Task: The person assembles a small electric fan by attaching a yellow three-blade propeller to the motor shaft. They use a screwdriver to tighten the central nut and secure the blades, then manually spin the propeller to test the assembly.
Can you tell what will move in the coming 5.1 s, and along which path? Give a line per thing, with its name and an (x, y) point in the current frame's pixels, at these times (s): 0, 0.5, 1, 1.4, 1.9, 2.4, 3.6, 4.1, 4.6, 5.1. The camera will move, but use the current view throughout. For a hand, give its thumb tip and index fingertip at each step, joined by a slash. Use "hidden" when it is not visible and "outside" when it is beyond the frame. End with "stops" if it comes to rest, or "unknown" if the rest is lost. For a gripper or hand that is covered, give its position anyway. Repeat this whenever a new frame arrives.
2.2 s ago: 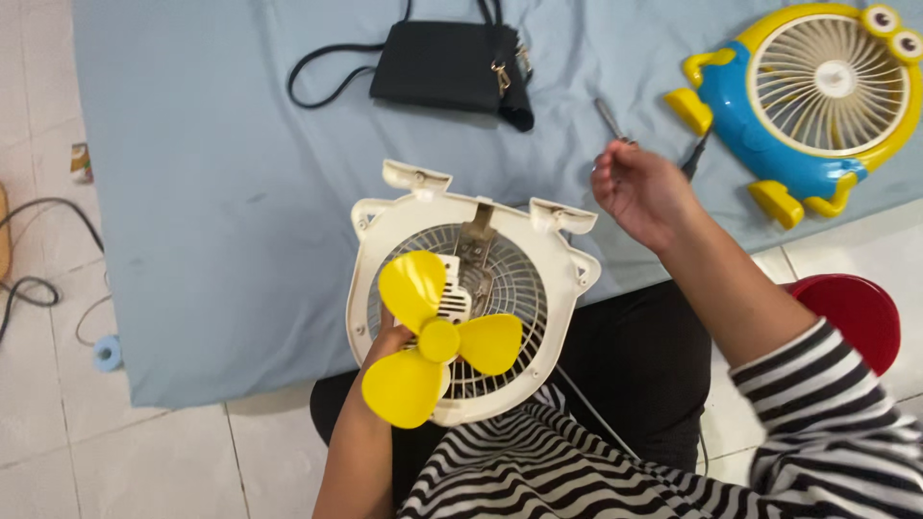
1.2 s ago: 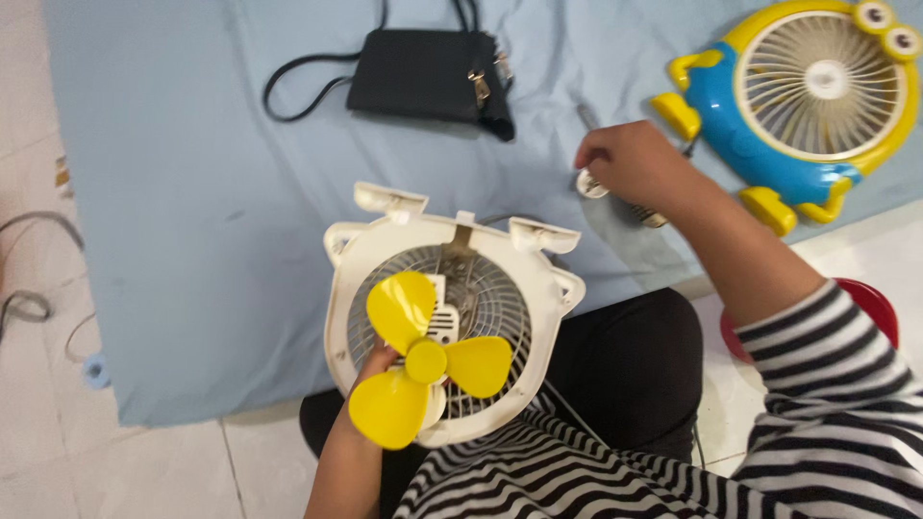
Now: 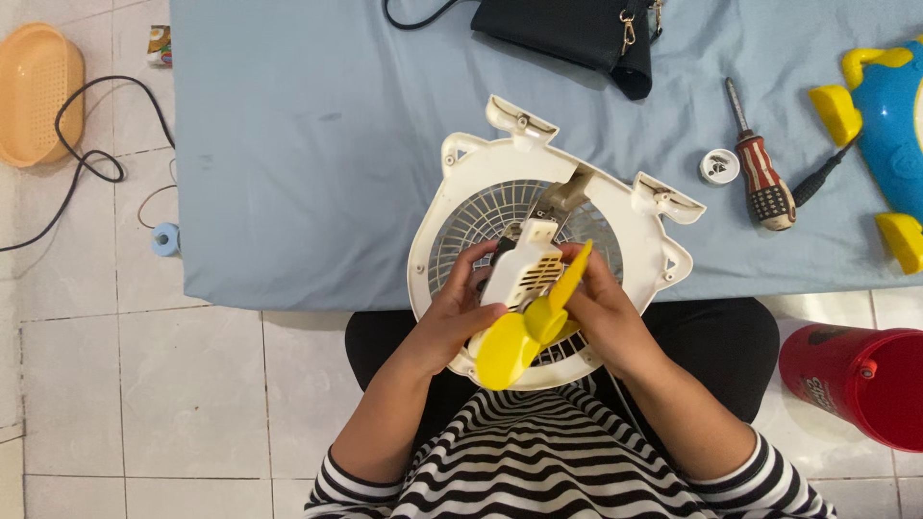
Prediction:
fan motor with yellow propeller: (531, 300) (550, 293) (552, 290) (548, 288) (546, 296) (561, 291) (550, 285) (546, 286) stops
black screwdriver: (819, 176) (819, 176) (819, 176) (819, 176) (819, 176) (819, 176) (819, 176) (819, 176) (794, 258) (580, 290)
left hand: (506, 308)/(499, 242) (548, 328)/(534, 246) (545, 322)/(527, 265) (530, 320)/(503, 256) (530, 330)/(488, 255) (525, 322)/(505, 276) (511, 302)/(517, 271) (512, 303)/(515, 271) (515, 308)/(519, 276) (515, 310)/(517, 278)
right hand: (557, 289)/(551, 256) (588, 268)/(549, 252) (582, 265)/(543, 247) (587, 264)/(545, 246) (613, 254)/(550, 243) (622, 244)/(580, 231) (743, 226)/(783, 186) (823, 229)/(808, 194) (781, 273)/(790, 240) (577, 308)/(586, 271)

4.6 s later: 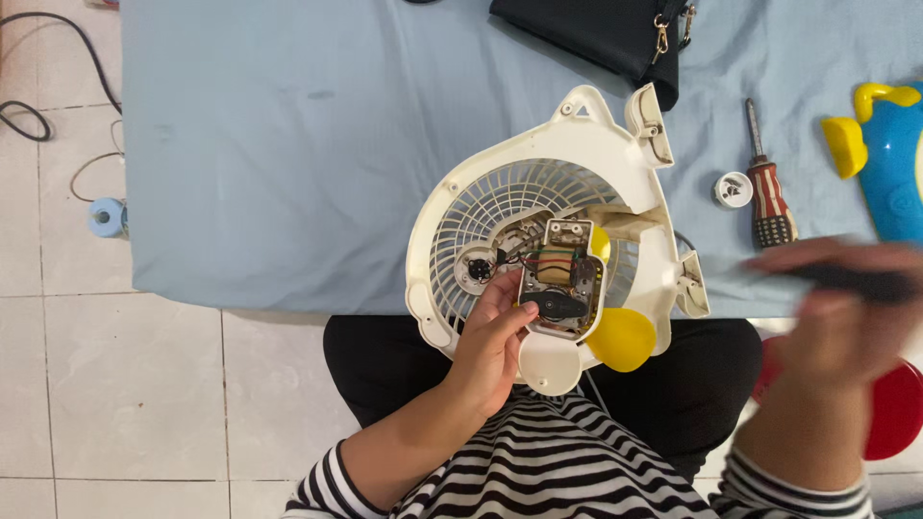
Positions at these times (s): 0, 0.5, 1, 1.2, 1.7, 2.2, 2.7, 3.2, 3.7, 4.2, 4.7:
fan motor with yellow propeller: (565, 291) (563, 291) (563, 287) (560, 288) (550, 290) (544, 294) (547, 297) (527, 310) (524, 311) (524, 310) (534, 305)
black screwdriver: (836, 277) (625, 300) (605, 301) (610, 300) (696, 294) (634, 314) (636, 325) (601, 338) (601, 337) (618, 334) (631, 331)
left hand: (531, 307)/(530, 271) (531, 310)/(529, 273) (536, 311)/(529, 274) (532, 311)/(528, 270) (501, 281)/(539, 275) (491, 280)/(542, 286) (504, 283)/(548, 279) (479, 285)/(535, 273) (478, 287)/(532, 275) (478, 288)/(529, 272) (487, 288)/(542, 270)
right hand: (818, 290)/(824, 256) (614, 317)/(633, 281) (605, 322)/(601, 288) (613, 322)/(614, 291) (706, 304)/(747, 271) (633, 329)/(673, 316) (632, 340)/(663, 325) (612, 372)/(650, 371) (609, 367)/(647, 367) (618, 348)/(653, 338) (627, 342)/(653, 331)

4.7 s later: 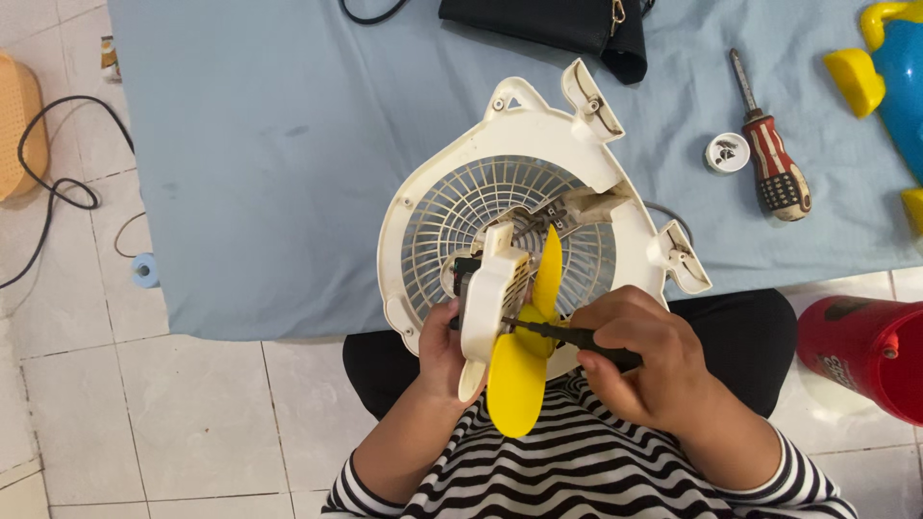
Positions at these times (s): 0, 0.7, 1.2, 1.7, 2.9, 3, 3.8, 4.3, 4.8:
black screwdriver: (574, 337) (594, 333) (625, 353) (585, 357) (574, 319) (580, 320) (567, 316) (577, 314) (564, 331)
left hand: (454, 300)/(512, 275) (461, 303)/(511, 289) (467, 297)/(513, 288) (450, 295)/(505, 278) (456, 301)/(505, 286) (459, 300)/(503, 288) (447, 309)/(496, 285) (449, 307)/(501, 283) (442, 312)/(489, 283)
right hand: (577, 347)/(594, 335) (592, 341)/(615, 323) (599, 379)/(598, 334) (565, 394)/(581, 359) (594, 317)/(591, 284) (585, 312)/(610, 279) (595, 326)/(605, 323) (587, 321)/(621, 291) (574, 346)/(587, 315)

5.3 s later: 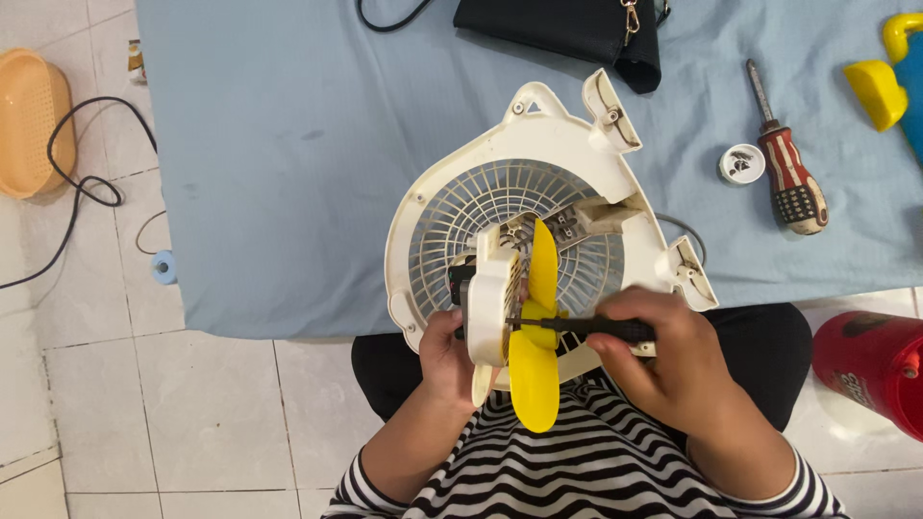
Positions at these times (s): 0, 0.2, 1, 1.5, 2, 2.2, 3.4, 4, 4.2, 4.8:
black screwdriver: (584, 326) (587, 330) (577, 333) (586, 321) (588, 325) (590, 330) hidden (861, 131) stops
screwdriver with American flag handle: (783, 154) (783, 154) (783, 154) (783, 154) (783, 154) (783, 154) (783, 154) (779, 150) (825, 174) (658, 337)
left hand: (459, 312)/(510, 286) (459, 313)/(509, 287) (450, 312)/(495, 282) (455, 312)/(506, 283) (478, 339)/(517, 285) (471, 333)/(512, 280) (468, 322)/(511, 285) (477, 323)/(514, 287) (482, 323)/(514, 279) (506, 325)/(517, 267)
right hand: (591, 339)/(613, 305) (593, 341)/(619, 317) (575, 358)/(607, 336) (582, 352)/(605, 355) (591, 338)/(615, 344) (586, 346)/(608, 353) (654, 320)/(671, 322) (765, 198)/(804, 172) (810, 229)/(830, 213) (696, 342)/(704, 312)

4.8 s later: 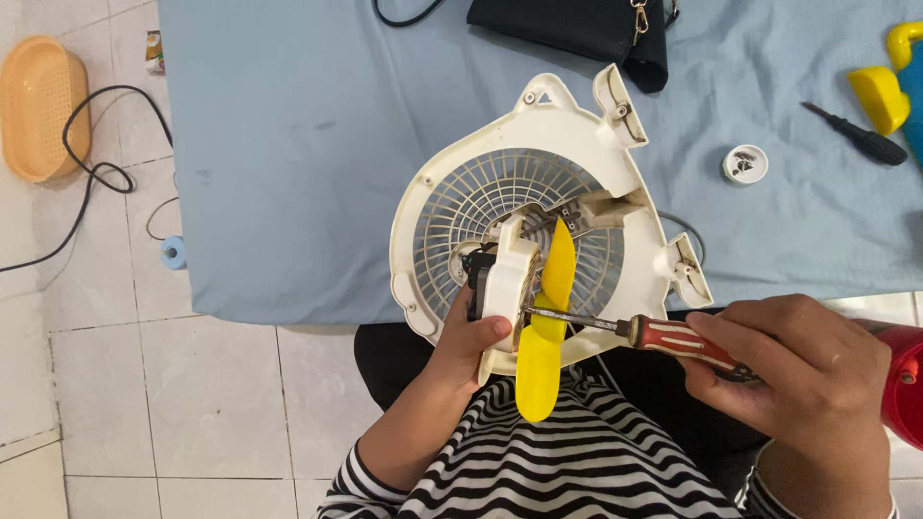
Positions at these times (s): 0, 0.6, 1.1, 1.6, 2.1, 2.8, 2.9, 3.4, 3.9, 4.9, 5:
fan motor with yellow propeller: (519, 300) (520, 296) (521, 297) (523, 296) (525, 295) (533, 296) stops
left hand: (505, 321)/(519, 266) (508, 315)/(511, 269) (509, 313)/(513, 269) (510, 314)/(512, 267) (515, 316)/(514, 260) (523, 324)/(517, 262) (523, 322)/(517, 261) (527, 327)/(516, 257) stops
right hand: (694, 344)/(704, 314) (692, 337)/(705, 317) (690, 341)/(706, 321) (692, 345)/(706, 324) (691, 349)/(684, 310) (667, 350)/(678, 321) (669, 347)/(680, 317) (674, 341)/(686, 321) (673, 348)/(678, 315) (670, 332)/(673, 316) (673, 328)/(674, 315)

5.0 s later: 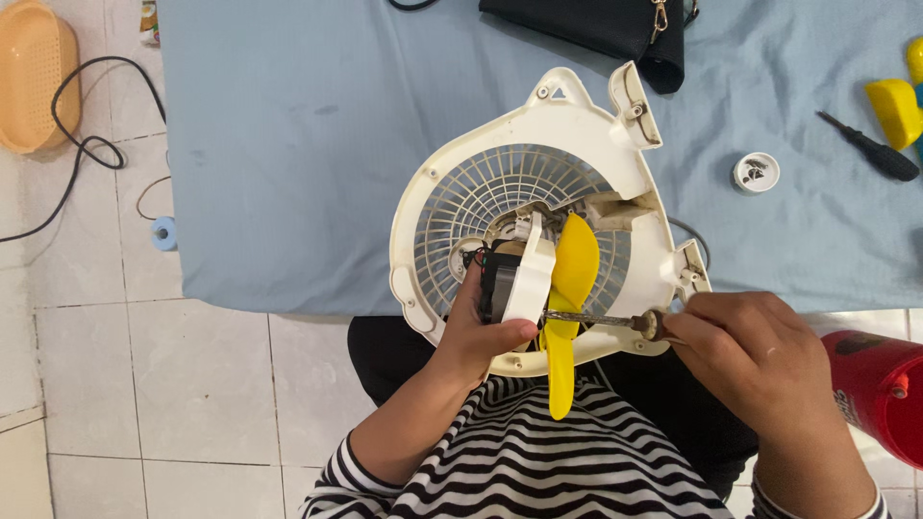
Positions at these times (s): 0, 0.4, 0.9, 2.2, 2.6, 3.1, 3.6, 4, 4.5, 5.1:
screwdriver with American flag handle: (663, 327) (837, 220) (822, 177) stops
small metal screw: hidden hidden hidden hidden hidden hidden hidden hidden (552, 298) (799, 166)
left hand: (531, 327)/(517, 254) (529, 321)/(512, 253) (539, 315)/(519, 249) (531, 312)/(514, 255) (534, 319)/(511, 255) (538, 314)/(477, 260) (540, 311)/(478, 257) (539, 310)/(479, 258) (540, 309)/(479, 256) (532, 307)/(470, 251)
right hand: (674, 330)/(677, 317) (809, 247)/(847, 239) (607, 306)/(607, 289) (548, 307)/(552, 291) (553, 306)/(554, 293) (556, 309)/(559, 290) (560, 313)/(563, 290) (556, 311)/(561, 290) (559, 307)/(566, 296) (819, 161)/(833, 159)

